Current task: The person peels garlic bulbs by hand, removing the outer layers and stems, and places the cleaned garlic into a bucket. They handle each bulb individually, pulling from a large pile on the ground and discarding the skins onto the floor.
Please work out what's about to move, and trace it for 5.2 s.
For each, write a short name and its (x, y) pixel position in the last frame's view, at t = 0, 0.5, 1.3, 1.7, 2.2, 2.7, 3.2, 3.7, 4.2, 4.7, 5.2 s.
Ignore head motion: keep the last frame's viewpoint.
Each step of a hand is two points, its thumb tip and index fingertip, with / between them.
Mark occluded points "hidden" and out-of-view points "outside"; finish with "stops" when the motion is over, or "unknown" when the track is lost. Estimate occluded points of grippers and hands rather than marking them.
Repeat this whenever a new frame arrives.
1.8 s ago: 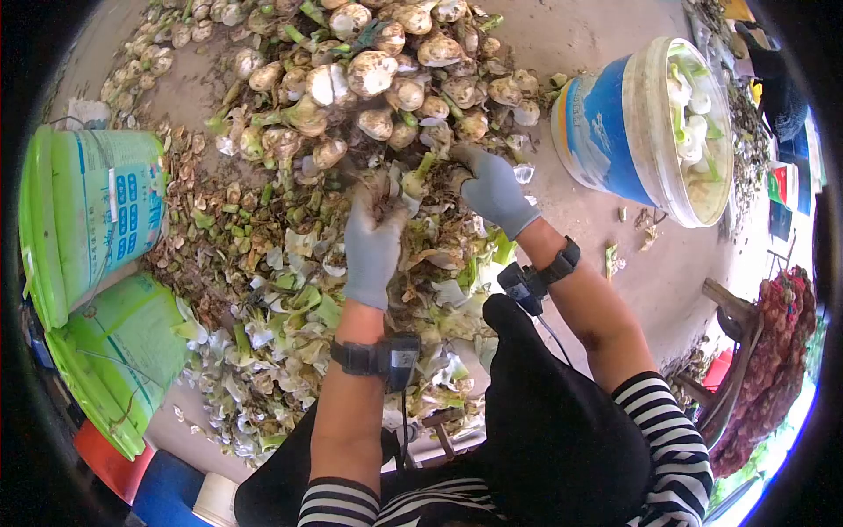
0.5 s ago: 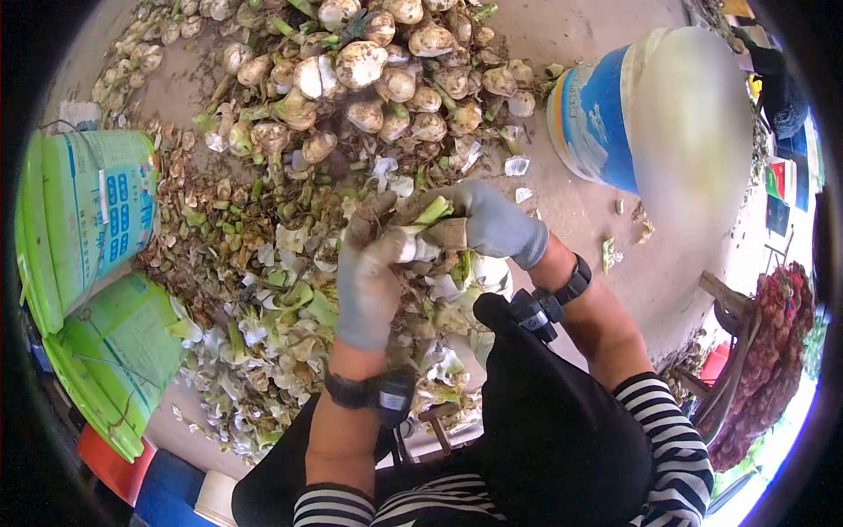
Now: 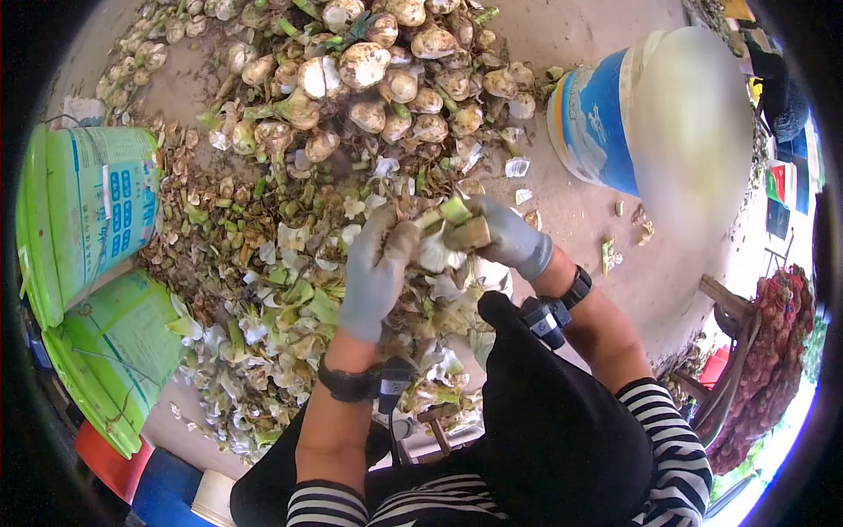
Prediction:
garlic bulb with green stem: (427, 244) (400, 237) (405, 235) (406, 216) (423, 195) hidden hidden hidden hidden hidden hidden
garlic bulb with green stem: (367, 116) (367, 116) (367, 116) (367, 116) (367, 116) (368, 109) (428, 212) (422, 215) (403, 215) (401, 212) (401, 201)
left hand: (414, 228)/(399, 201) (392, 220)/(397, 204) (370, 222)/(386, 206) (365, 206)/(386, 191) (393, 203)/(399, 192) (378, 125)/(361, 100) (449, 227)/(425, 192) (406, 197)/(423, 192) (395, 195)/(393, 189) (367, 194)/(397, 188) (375, 199)/(378, 184)
right hand: (447, 251)/(438, 235) (419, 246)/(423, 219) (428, 239)/(427, 248) (439, 229)/(434, 189) (443, 227)/(439, 178) (490, 166)/(470, 159) (452, 201)/(443, 198) (475, 229)/(463, 218) (449, 237)/(454, 216) (548, 206)/(513, 201) (468, 226)/(456, 227)

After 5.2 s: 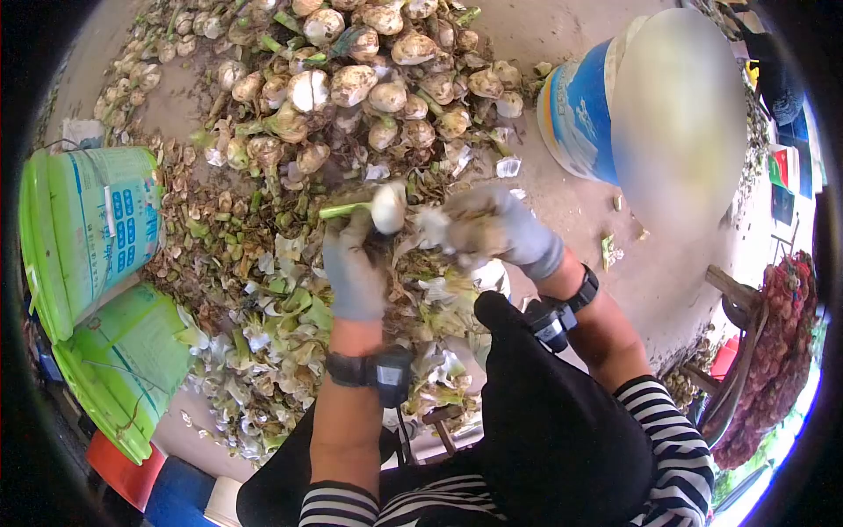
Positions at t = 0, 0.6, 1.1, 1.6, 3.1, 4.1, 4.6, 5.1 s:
garlic bulb with green stem: (387, 208) (394, 224) hidden hidden hidden hidden hidden hidden
garlic bulb with green stem: hidden hidden (318, 148) (422, 237) (424, 234) (401, 237) (383, 219) (376, 221)
left hand: (361, 208)/(364, 193) (366, 240)/(374, 202) (323, 163)/(301, 150) (437, 245)/(410, 188) (408, 225)/(416, 209) (390, 222)/(386, 200) (347, 207)/(376, 197) (350, 226)/(364, 217)
right hand: (448, 232)/(438, 233) (451, 200)/(453, 176) (534, 161)/(505, 137) (426, 210)/(430, 210) (463, 237)/(454, 228) (426, 247)/(428, 236) (445, 230)/(437, 202) (393, 251)/(416, 230)

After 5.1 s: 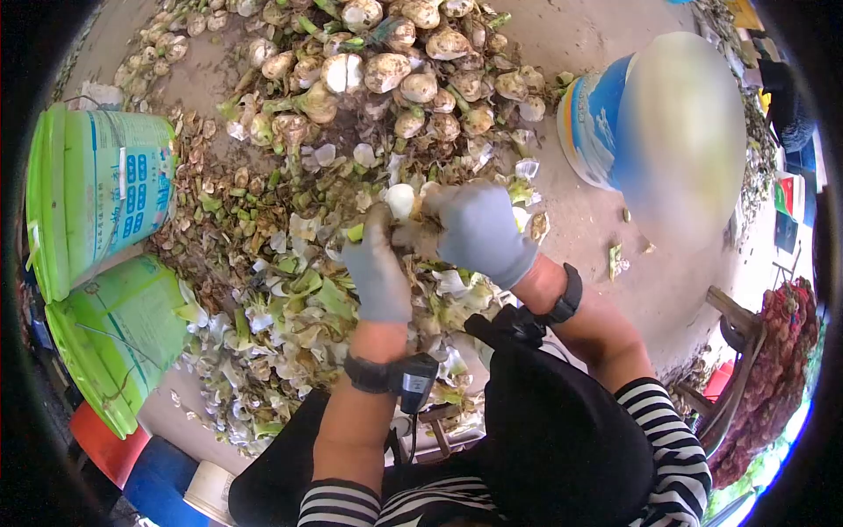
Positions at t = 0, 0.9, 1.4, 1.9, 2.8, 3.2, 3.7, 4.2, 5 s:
garlic bulb with green stem: (400, 203) (361, 245) hidden hidden hidden hidden hidden hidden hidden
garlic bulb with green stem: (418, 87) (418, 87) (427, 78) (441, 210) (421, 202) (407, 211) (405, 203) (423, 186) hidden
left hand: (374, 206)/(388, 199) (329, 253)/(341, 234) (311, 176)/(331, 155) (465, 220)/(445, 176) (417, 194)/(415, 171) (400, 199)/(402, 188) (377, 199)/(397, 188) (394, 176)/(409, 168) (310, 78)/(286, 56)
right hand: (416, 233)/(440, 216) (445, 211)/(447, 201) (427, 102)/(430, 81) (450, 185)/(455, 174) (475, 223)/(472, 221) (449, 230)/(454, 206) (537, 217)/(500, 168) (448, 210)/(441, 181) (693, 147)/(640, 91)

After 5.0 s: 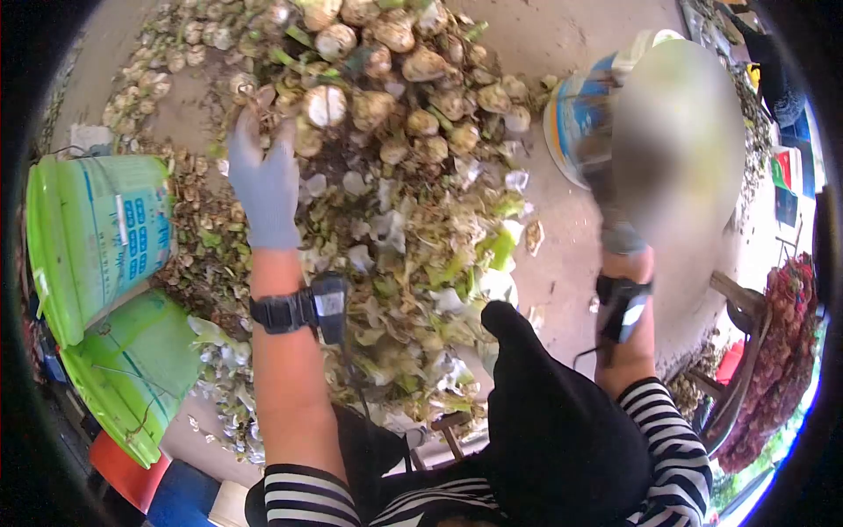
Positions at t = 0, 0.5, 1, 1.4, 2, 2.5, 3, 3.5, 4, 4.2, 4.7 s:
garlic bulb with thick green stem: hidden (363, 167) (416, 240) (394, 236) (401, 253) (396, 264) (388, 264) (377, 266) (372, 244) (349, 249) hidden
left hand: (288, 121)/(262, 99) (394, 187)/(354, 136) (440, 251)/(405, 209) (377, 238)/(389, 212) (405, 238)/(403, 218) (389, 250)/(382, 227) (375, 247)/(380, 230) (347, 255)/(362, 233) (342, 247)/(354, 227) (307, 256)/(326, 231) (286, 204)/(289, 177)
right hand: (680, 156)/(622, 102) (433, 176)/(416, 192) (418, 208)/(421, 221) (435, 229)/(426, 231) (446, 263)/(442, 266) (420, 251)/(436, 243) (411, 259)/(414, 241) (415, 255)/(411, 239) (498, 244)/(466, 222) (440, 248)/(428, 219) (358, 142)/(365, 121)

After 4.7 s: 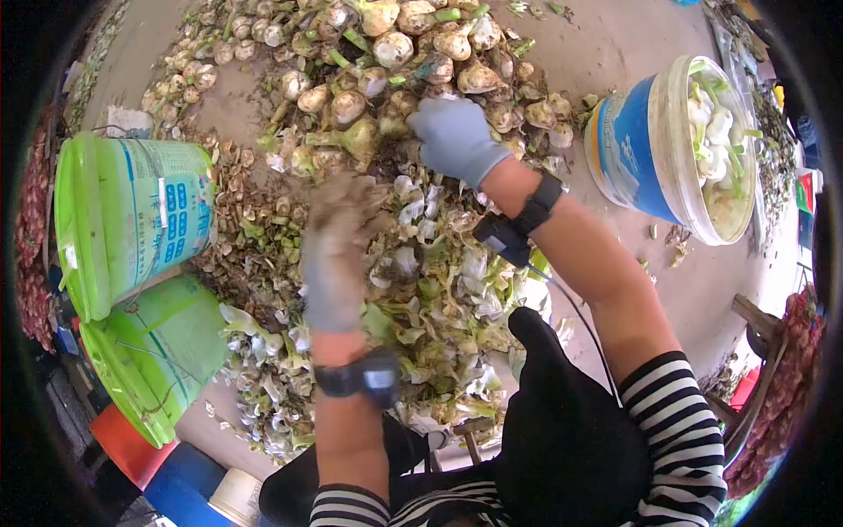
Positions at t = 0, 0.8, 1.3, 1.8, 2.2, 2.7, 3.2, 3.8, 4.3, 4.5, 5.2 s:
large garlic bulb with long stem: (424, 121) (441, 231) (428, 235) (439, 251) (433, 244) (432, 250) (428, 254) (411, 258) (416, 263) (440, 231) (434, 234)
left hand: (351, 200)/(350, 175) (425, 225)/(450, 212) (394, 219)/(422, 208) (438, 244)/(428, 224) (406, 240)/(415, 221) (404, 245)/(409, 220) (398, 249)/(406, 224) (368, 260)/(383, 233) (370, 260)/(391, 231) (433, 239)/(415, 218) (418, 243)/(416, 219)
right hand: (413, 147)/(421, 128) (491, 222)/(480, 213) (513, 252)/(501, 252) (461, 254)/(469, 234) (494, 238)/(489, 227) (495, 235)/(482, 219) (493, 236)/(484, 220) (471, 256)/(471, 242) (467, 242)/(468, 240) (464, 246)/(447, 214) (485, 228)/(477, 212)

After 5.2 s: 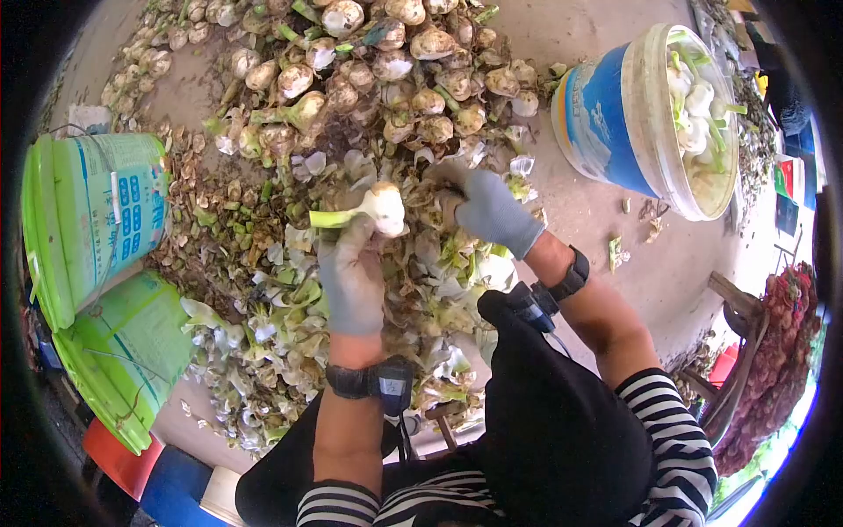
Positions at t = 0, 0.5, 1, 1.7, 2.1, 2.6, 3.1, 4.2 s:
large garlic bulb with long stem: (382, 209) (394, 230) (392, 232) (360, 269) (366, 265) (382, 245) (73, 406) hidden
left hand: (363, 220)/(362, 193) (373, 246)/(367, 225) (365, 255)/(364, 231) (323, 278)/(317, 239) (341, 265)/(342, 245) (363, 266)/(357, 226) (102, 372)/(85, 334) (422, 232)/(397, 184)
right hand: (440, 201)/(431, 184) (441, 204)/(433, 191) (419, 230)/(417, 221) (375, 250)/(385, 251) (394, 264)/(394, 256) (394, 234)/(397, 233) (453, 202)/(451, 200) (433, 213)/(418, 204)

